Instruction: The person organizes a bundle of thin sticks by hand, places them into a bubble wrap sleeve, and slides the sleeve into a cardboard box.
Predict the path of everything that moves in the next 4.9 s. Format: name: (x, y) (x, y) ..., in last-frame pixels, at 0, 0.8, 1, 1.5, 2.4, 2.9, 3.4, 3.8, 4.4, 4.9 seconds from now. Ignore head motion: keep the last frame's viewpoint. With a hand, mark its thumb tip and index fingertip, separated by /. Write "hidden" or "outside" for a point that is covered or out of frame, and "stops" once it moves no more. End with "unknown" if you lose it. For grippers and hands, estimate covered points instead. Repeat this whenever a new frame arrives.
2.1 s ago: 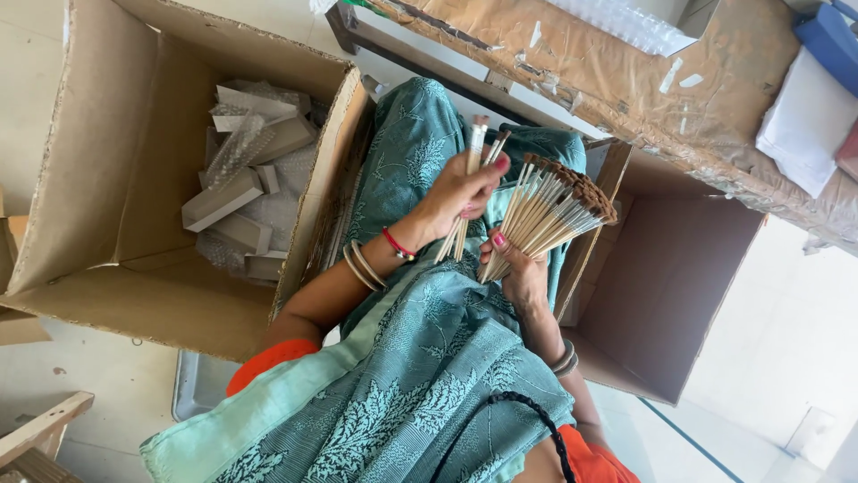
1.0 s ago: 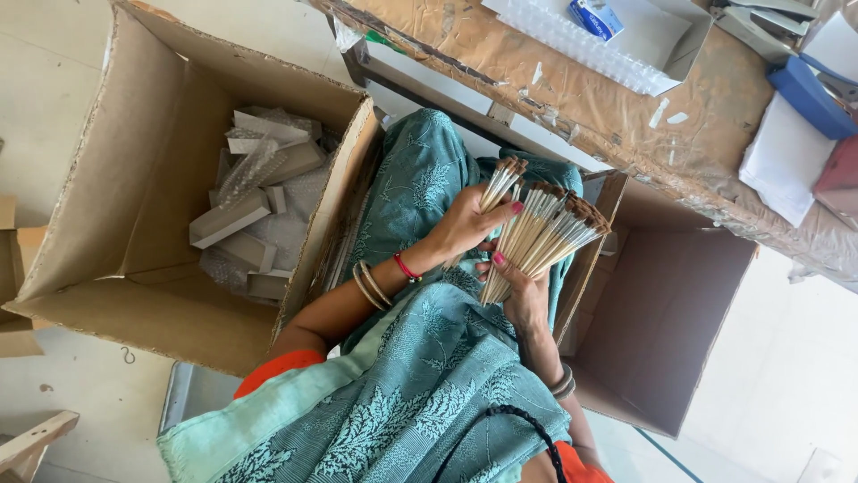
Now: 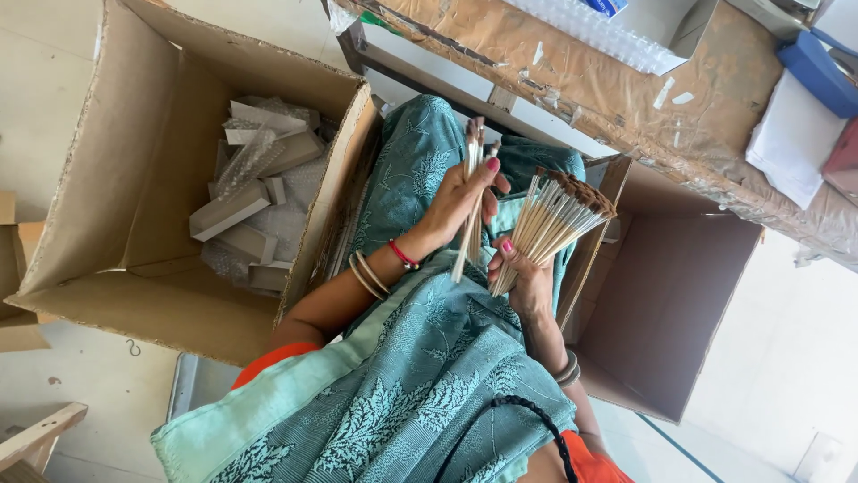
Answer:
bundle of thin wooden brushes: (472, 195) (480, 192) (473, 198) (487, 204) (486, 206) (484, 201) (481, 205) (486, 202) (485, 202) (495, 205)
left hand: (491, 165)/(501, 190) (502, 191)/(501, 199) (508, 191)/(512, 191) (526, 210)/(523, 202) (522, 209)/(515, 201) (522, 203)/(516, 194) (507, 188)/(505, 182) (524, 207)/(506, 202) (519, 197)/(515, 185) (536, 222)/(533, 204)

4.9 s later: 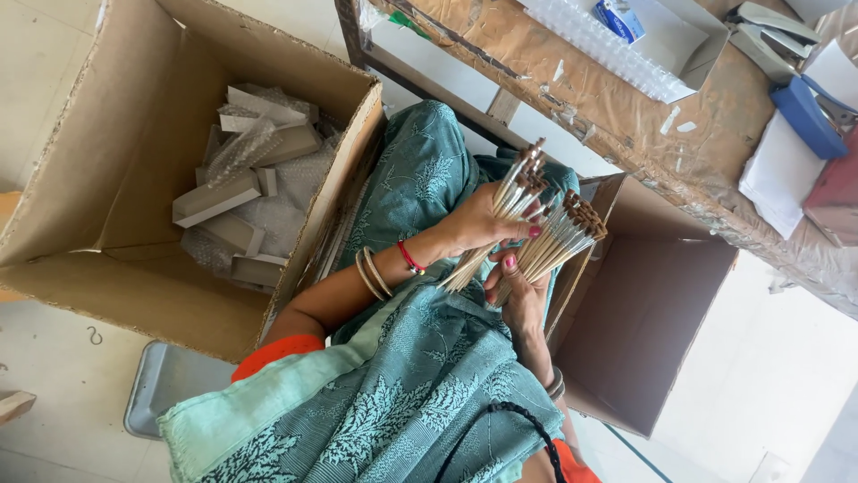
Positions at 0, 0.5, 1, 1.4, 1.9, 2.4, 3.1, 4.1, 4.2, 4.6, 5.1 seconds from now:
bundle of thin wooden brushes: (497, 215) (497, 219) (491, 219) (494, 217) (492, 218) (458, 238) (485, 203) (486, 211) (486, 213) (492, 225) (504, 218)
fanned bunch of thin wooden brushes: (555, 243) (555, 246) (556, 247) (554, 247) (556, 246) (580, 246) (570, 242) (587, 246) (589, 250) (554, 251) (551, 251)
left hand: (537, 234)/(534, 217) (535, 228)/(532, 210) (522, 215)/(513, 213) (530, 231)/(522, 224) (531, 219)/(538, 183) (486, 240)/(488, 231) (515, 202)/(513, 194) (519, 214)/(517, 205) (517, 214)/(516, 204) (523, 239)/(523, 229) (534, 235)/(531, 221)
right hand: (510, 257)/(503, 250) (508, 260)/(502, 252) (513, 261)/(503, 254) (513, 263)/(500, 256) (516, 260)/(498, 255) (535, 251)/(544, 222) (524, 251)/(512, 243) (546, 242)/(536, 239) (549, 245)/(538, 244) (514, 258)/(500, 256) (511, 258)/(497, 258)

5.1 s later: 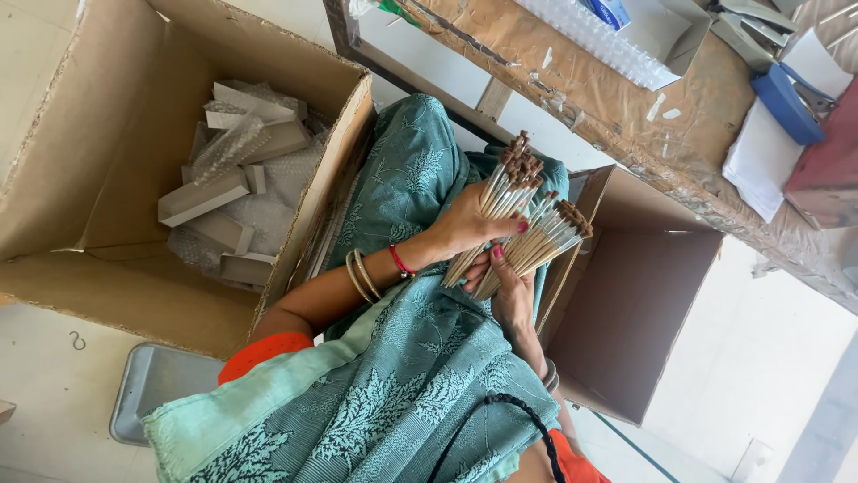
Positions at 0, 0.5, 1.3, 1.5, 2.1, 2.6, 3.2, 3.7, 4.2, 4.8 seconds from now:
small blue staple box: (607, 12) (607, 12) (607, 12) (607, 12) (607, 12) outside outside (697, 30) (745, 108) (782, 170)
bundle of thin wooden brushes: (492, 211) (490, 214) (474, 211) (448, 204) outside outside outside outside (696, 47) (696, 47)
fanned bunch of thin wooden brushes: (539, 244) (541, 241) (541, 239) (558, 214) outside outside outside outside outside outside
left hand: (522, 227)/(518, 214) (524, 228)/(520, 219) (514, 216)/(512, 197) (476, 197)/(475, 178) outside (678, 41)/outside outside (634, 8)/outside outside outside
right hand: (499, 251)/(485, 251) (506, 257)/(487, 267) (502, 250)/(488, 241) (519, 218)/(506, 214) outside outside (590, 45)/(623, 9) (667, 45)/(675, 11) (723, 130)/(755, 102) (666, 186)/(673, 176)

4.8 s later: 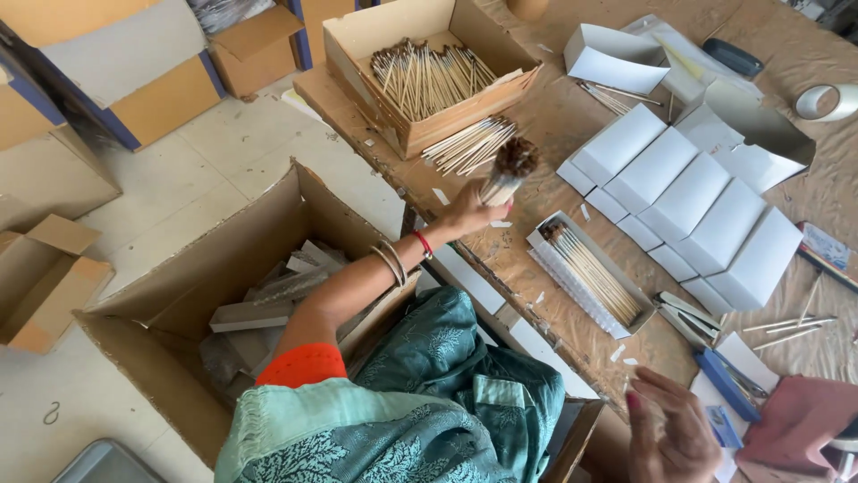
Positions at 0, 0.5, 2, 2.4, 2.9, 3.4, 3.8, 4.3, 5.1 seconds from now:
fanned bunch of thin wooden brushes: (504, 178) (537, 409) (519, 445) (533, 448) (538, 442) stops
bundle of thin wooden brushes: hidden hidden hidden (500, 394) (489, 401) (485, 377) (487, 385) (481, 384) (499, 385)
left hand: (508, 208)/(508, 198) (481, 466)/(499, 463) (495, 421)/(493, 418) (513, 404)/(505, 409) (511, 385)/(518, 376) (505, 357)/(507, 380) (510, 382)/(498, 399) (507, 364)/(508, 381) (527, 406)/(510, 408)
right hand: (632, 395)/(637, 388) (515, 402)/(524, 391) (472, 451)/(478, 435) (486, 445)/(491, 430) (498, 439)/(495, 432) (501, 439)/(494, 434) (502, 439)/(498, 433) (499, 436)/(494, 432) (497, 439)/(499, 426)

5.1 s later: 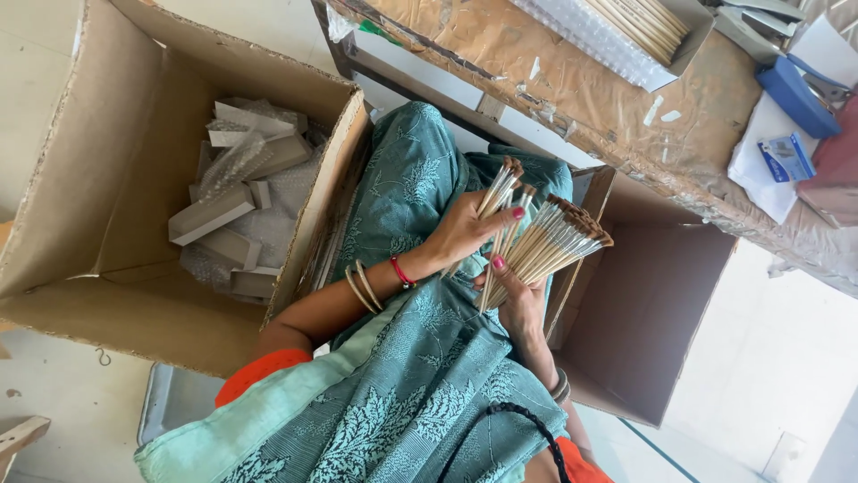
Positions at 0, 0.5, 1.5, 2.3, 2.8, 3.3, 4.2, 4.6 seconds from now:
bundle of thin wooden brushes: (487, 208) (470, 219) (475, 213) (475, 215) (475, 218) (476, 214) (478, 219) (454, 235)
left hand: (522, 220)/(506, 227) (501, 203)/(490, 218) (501, 199)/(498, 191) (510, 209)/(509, 190) (508, 202)/(503, 197) (506, 190)/(504, 177) (510, 207)/(510, 197) (481, 249)/(478, 234)

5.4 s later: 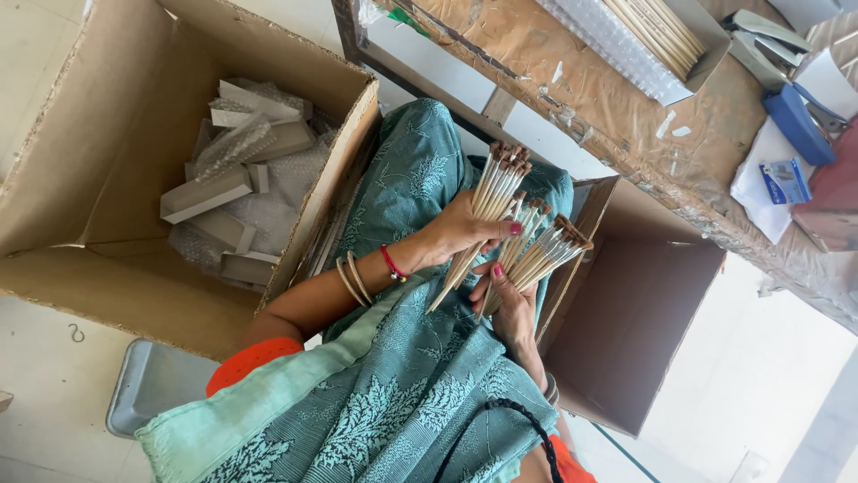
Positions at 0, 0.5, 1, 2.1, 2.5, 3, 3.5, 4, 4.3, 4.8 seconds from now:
fanned bunch of thin wooden brushes: (539, 259) (536, 253) (537, 255) (532, 255) (529, 258) (524, 252) (552, 199) outside stops
bundle of thin wooden brushes: (484, 219) (490, 218) (487, 217) (471, 215) (467, 219) (476, 229) (449, 221) (362, 136) outside outside
left hand: (514, 229)/(512, 217) (520, 232)/(515, 218) (517, 234)/(524, 212) (504, 216)/(501, 194) (499, 217)/(496, 199) (507, 235)/(511, 214) (475, 208)/(470, 196) (388, 106)/(377, 101) outside outside
right hand: (499, 268)/(488, 263) (498, 267)/(490, 257) (503, 267)/(489, 255) (500, 266)/(477, 275) (504, 270)/(473, 285) (496, 271)/(478, 275) (513, 213)/(493, 223) outside (534, 273)/(519, 268) (763, 269)/(764, 272)

